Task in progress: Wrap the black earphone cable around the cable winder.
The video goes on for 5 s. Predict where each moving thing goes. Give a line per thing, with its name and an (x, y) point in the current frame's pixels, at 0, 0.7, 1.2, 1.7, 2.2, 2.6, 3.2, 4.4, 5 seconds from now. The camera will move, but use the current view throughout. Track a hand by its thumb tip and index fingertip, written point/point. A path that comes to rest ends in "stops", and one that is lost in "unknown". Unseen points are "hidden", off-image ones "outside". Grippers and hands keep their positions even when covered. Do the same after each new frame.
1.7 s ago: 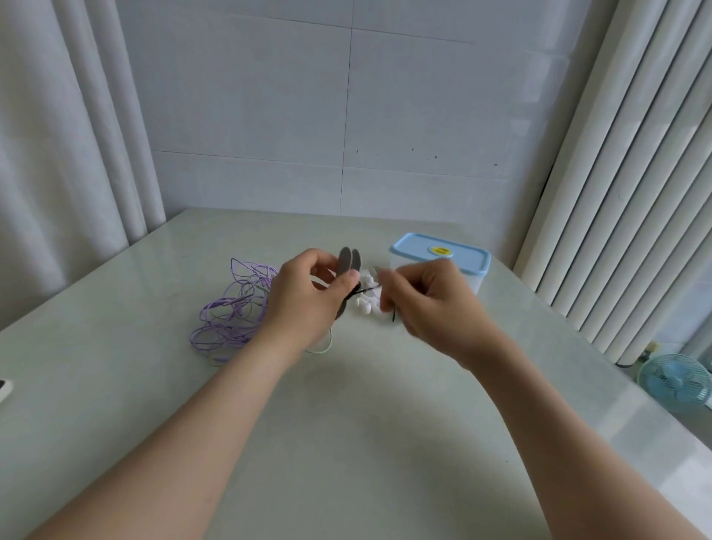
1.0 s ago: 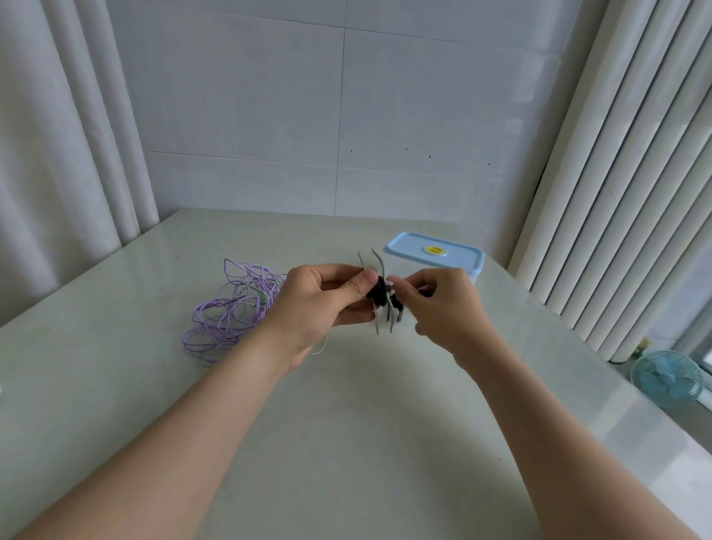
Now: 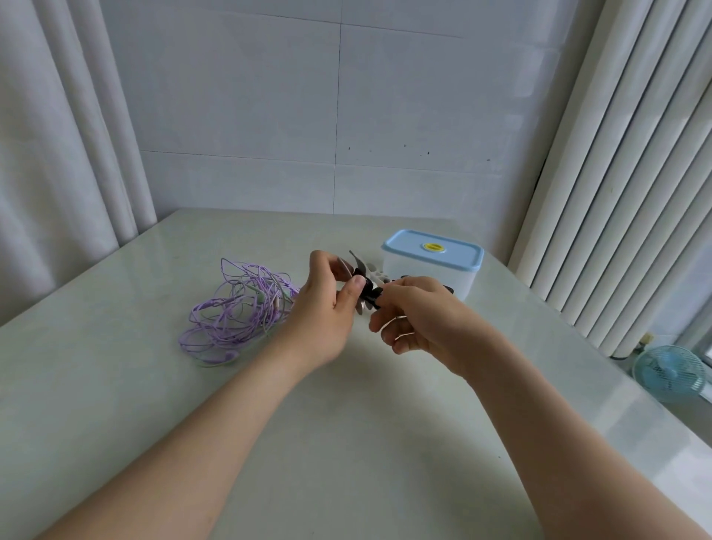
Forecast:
grey cable winder with black earphones: (366, 288) (371, 280) (386, 240) (399, 256) (397, 252) (410, 231) (422, 228) (400, 246) (358, 266)
blue storage box lid: (434, 248) (434, 248) (434, 248) (432, 247) (454, 220) (493, 258) (513, 290) (511, 301) (511, 301)
left hand: (362, 274)/(347, 274) (400, 305)/(370, 271) (403, 234)/(389, 253) (412, 257)/(395, 252) (413, 250)/(387, 242) (420, 246)/(414, 230) (425, 243)/(416, 227) (396, 255)/(391, 255) (356, 272)/(351, 283)
right hand: (382, 300)/(374, 309) (387, 290)/(379, 305) (455, 272)/(456, 261) (451, 266)/(452, 260) (477, 237)/(478, 236) (507, 266)/(517, 274) (486, 295)/(493, 304) (412, 249)/(419, 254) (413, 251)/(405, 246)

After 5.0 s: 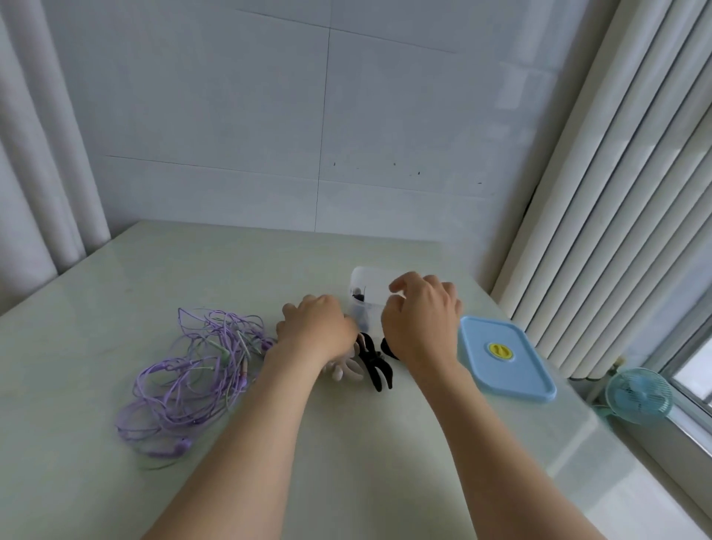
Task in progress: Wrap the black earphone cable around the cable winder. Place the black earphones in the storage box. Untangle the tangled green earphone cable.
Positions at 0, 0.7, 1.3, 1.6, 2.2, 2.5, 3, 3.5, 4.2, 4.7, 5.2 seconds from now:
tangled purple earphones: (197, 374) (197, 374) (188, 391) (196, 385) (203, 390) (291, 369) (271, 388) (212, 383) (301, 377) (269, 395) (257, 408)
green earphones: (217, 379) (217, 379) (217, 379) (293, 408) (305, 389) (345, 349) (356, 371) (329, 356) (349, 313) (353, 361) (321, 379)
bunch of black and white cable winders: (366, 359) (382, 393) (494, 495) stops
left hand: (339, 320)/(332, 329) (293, 350)/(322, 327) (273, 335)/(282, 344) (250, 339)/(285, 334) (250, 355)/(298, 348) (260, 344)/(272, 362) (279, 320)/(286, 334) (332, 334)/(338, 348) (308, 344)/(312, 352) (299, 333)/(266, 368) (294, 348)/(286, 369)
right hand: (403, 300)/(393, 291) (342, 366)/(346, 335) (376, 370)/(366, 360) (314, 398)/(322, 400) (328, 380)/(347, 402) (406, 319)/(396, 325) (397, 335)/(381, 341) (341, 344)/(330, 331) (410, 312)/(392, 306) (440, 320)/(414, 318) (330, 416)/(336, 383)

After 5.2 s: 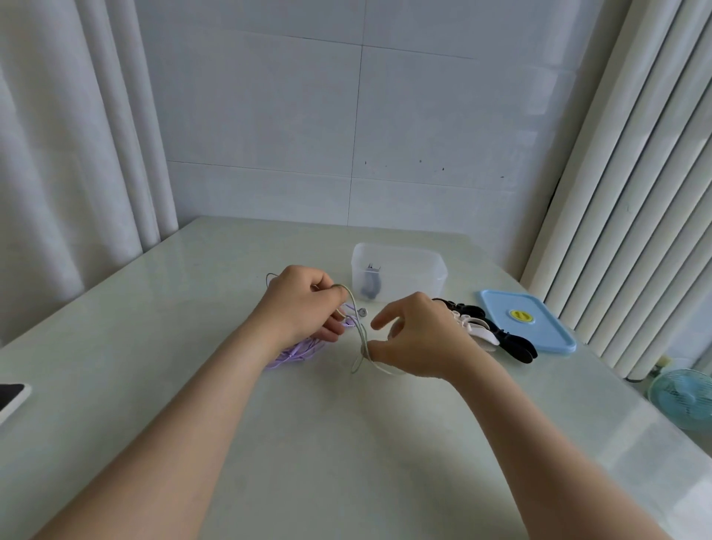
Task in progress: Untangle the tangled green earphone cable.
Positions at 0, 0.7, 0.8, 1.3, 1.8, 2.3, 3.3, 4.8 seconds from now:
tangled purple earphones: (306, 345) (323, 322) (324, 321) (322, 321) (318, 321) (317, 318) (337, 313) (346, 353)
green earphones: (358, 323) (366, 284) (365, 288) (384, 343) (365, 355) (336, 350) (428, 300) (416, 314)
left hand: (337, 293)/(331, 310) (320, 315)/(318, 293) (317, 310)/(310, 288) (296, 298)/(320, 283) (307, 308)/(302, 301) (305, 297)/(308, 295) (232, 265)/(241, 269) (365, 314)/(362, 311)
right hand: (367, 346)/(371, 325) (413, 262)/(389, 270) (436, 254)/(411, 256) (435, 269)/(385, 282) (400, 323)/(406, 314) (341, 316)/(351, 337) (448, 280)/(435, 268) (445, 252)/(430, 253)

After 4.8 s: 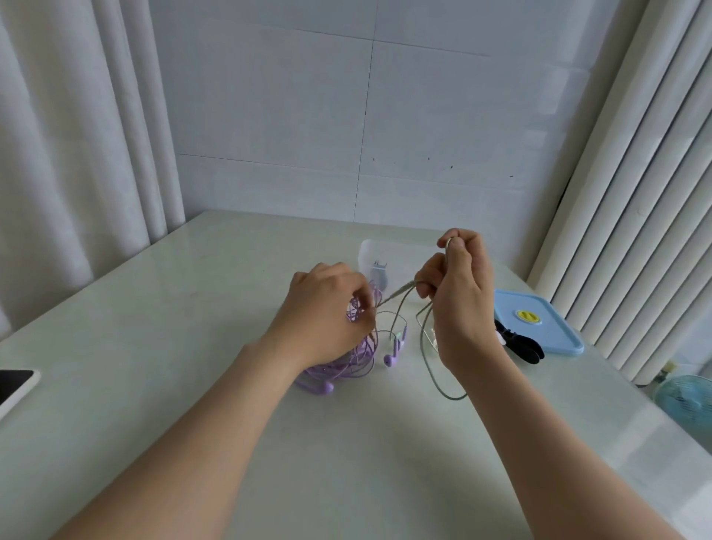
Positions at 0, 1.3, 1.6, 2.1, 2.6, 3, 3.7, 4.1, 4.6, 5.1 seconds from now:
tangled purple earphones: (352, 349) (328, 335) (336, 325) (371, 307) (381, 309) (376, 302) (359, 297) (349, 312) (341, 318) (343, 317)
green earphones: (423, 312) (381, 316) (407, 326) (433, 338) (431, 336) (431, 335) (437, 340) (429, 338) (424, 349) (476, 362)
left hand: (372, 310)/(369, 307) (289, 293)/(292, 290) (288, 291)/(311, 289) (282, 285)/(279, 291) (352, 304)/(348, 291) (332, 287)/(331, 303) (261, 286)/(273, 267) (289, 273)/(293, 282) (277, 284)/(270, 299) (319, 313)/(288, 319)
right hand: (455, 249)/(439, 250) (385, 310)/(383, 319) (412, 280)/(410, 287) (459, 271)/(445, 269) (459, 264)/(447, 260) (469, 268)/(457, 259) (482, 285)/(464, 280) (470, 286)/(453, 283) (428, 298)/(410, 299) (363, 293)/(351, 278)

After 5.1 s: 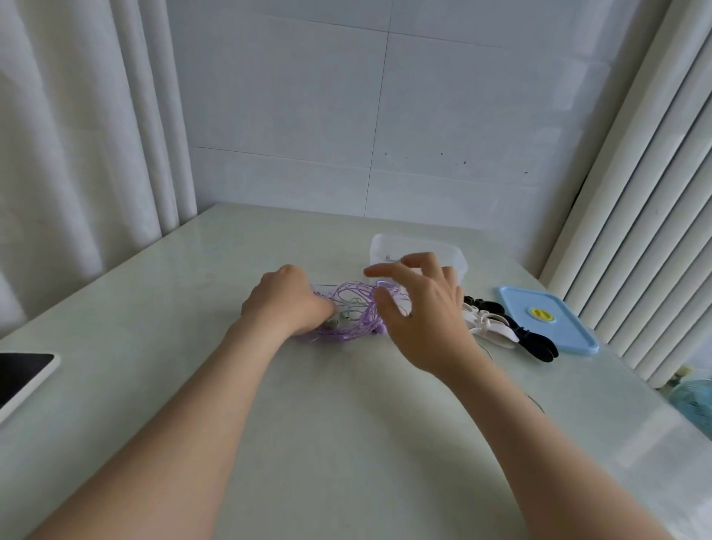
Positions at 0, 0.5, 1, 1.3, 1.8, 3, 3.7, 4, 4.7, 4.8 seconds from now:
tangled purple earphones: (355, 311) (349, 313) (367, 318) (358, 317) (365, 286) (387, 300) (386, 313) (383, 315) (366, 314) (366, 315)
green earphones: (489, 359) (484, 356) (435, 343) (442, 352) (432, 258) (447, 309) (447, 303) (450, 305) (447, 362) (446, 362)
left hand: (331, 306)/(301, 311) (302, 271)/(319, 273) (332, 287)/(313, 309) (306, 274)/(302, 283) (280, 291)/(276, 276) (351, 285)/(345, 287) (375, 298)/(377, 312) (364, 278)/(363, 298) (343, 260)/(345, 266) (330, 269)/(342, 266)
right hand: (376, 287)/(365, 271) (368, 314)/(382, 328) (452, 313)/(448, 320) (425, 311)/(424, 317) (473, 267)/(457, 260) (485, 262)/(468, 250) (483, 248)/(472, 250) (496, 248)/(480, 249) (437, 288)/(426, 280) (438, 288)/(433, 272)

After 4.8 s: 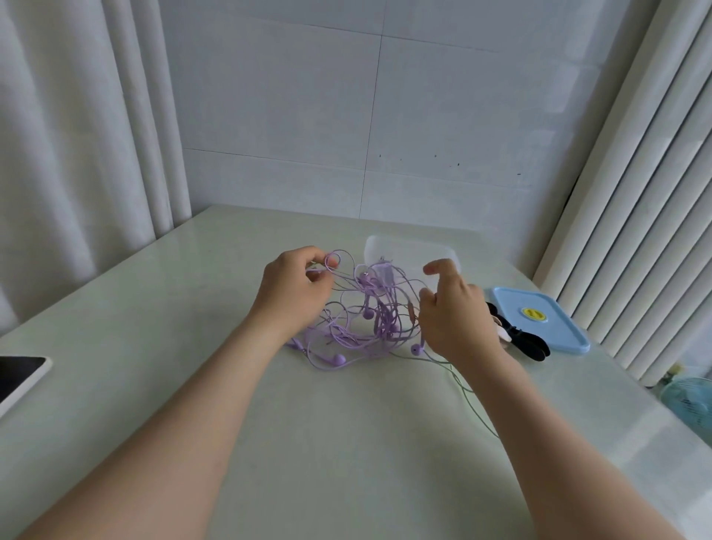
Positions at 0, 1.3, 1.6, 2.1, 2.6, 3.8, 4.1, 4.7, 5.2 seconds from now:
tangled purple earphones: (359, 315) (359, 326) (345, 323) (358, 332) (362, 331) (358, 336) stops
green earphones: (439, 362) (424, 323) (424, 334) (420, 377) (405, 350) (400, 345) (402, 352) (416, 376) (429, 374)
left hand: (324, 270)/(336, 267) (354, 293)/(348, 284) (315, 278)/(305, 263) (334, 293)/(361, 293) (367, 278)/(362, 277) (357, 290)/(364, 298) (354, 290)/(373, 298) (351, 293)/(370, 297) (346, 294)/(371, 292)
right hand: (431, 288)/(426, 273) (501, 237)/(483, 233) (470, 264)/(457, 244) (397, 293)/(397, 263) (402, 273)/(385, 290) (409, 264)/(388, 269) (386, 288)/(401, 285) (375, 314)/(376, 292) (387, 302)/(384, 314)

